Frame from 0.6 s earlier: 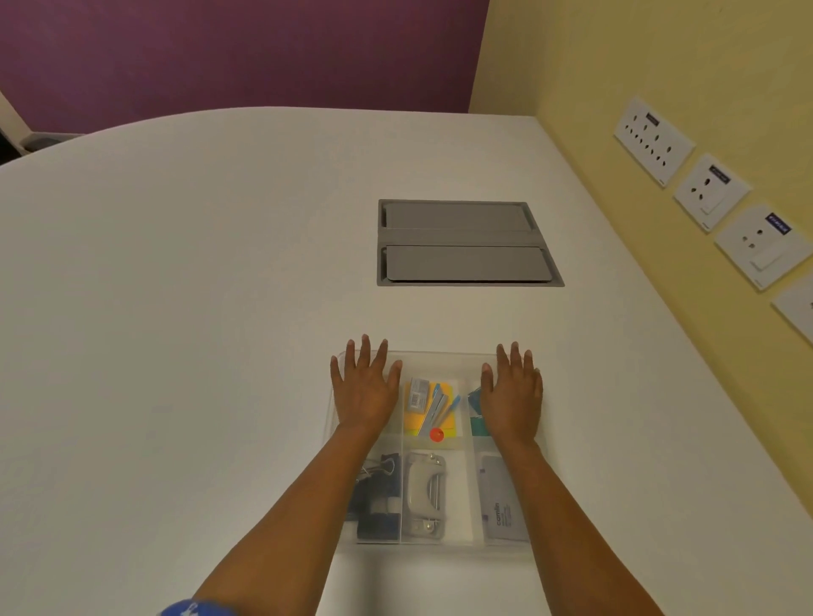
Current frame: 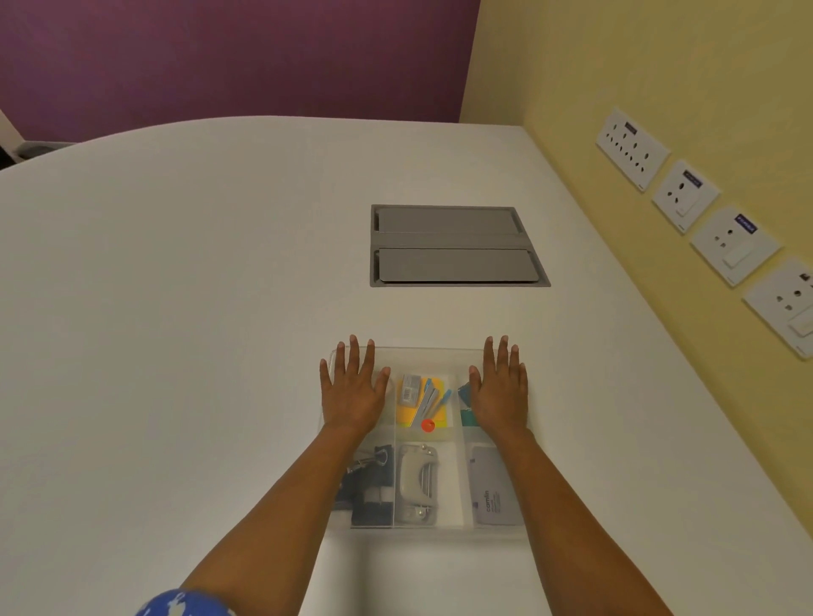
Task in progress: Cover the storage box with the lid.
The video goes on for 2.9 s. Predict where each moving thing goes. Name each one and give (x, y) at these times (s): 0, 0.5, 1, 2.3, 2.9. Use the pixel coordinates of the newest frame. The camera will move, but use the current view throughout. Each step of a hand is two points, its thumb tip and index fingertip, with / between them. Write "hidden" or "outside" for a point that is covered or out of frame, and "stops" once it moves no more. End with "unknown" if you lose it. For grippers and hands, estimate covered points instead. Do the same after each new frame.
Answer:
left hand: (386, 370)/(365, 337) (350, 407)/(330, 378) (317, 437)/(327, 459) (390, 399)/(363, 359) (398, 380)/(368, 340)
right hand: (473, 369)/(494, 340) (502, 407)/(528, 385) (541, 448)/(540, 459) (480, 404)/(497, 370) (467, 375)/(480, 343)

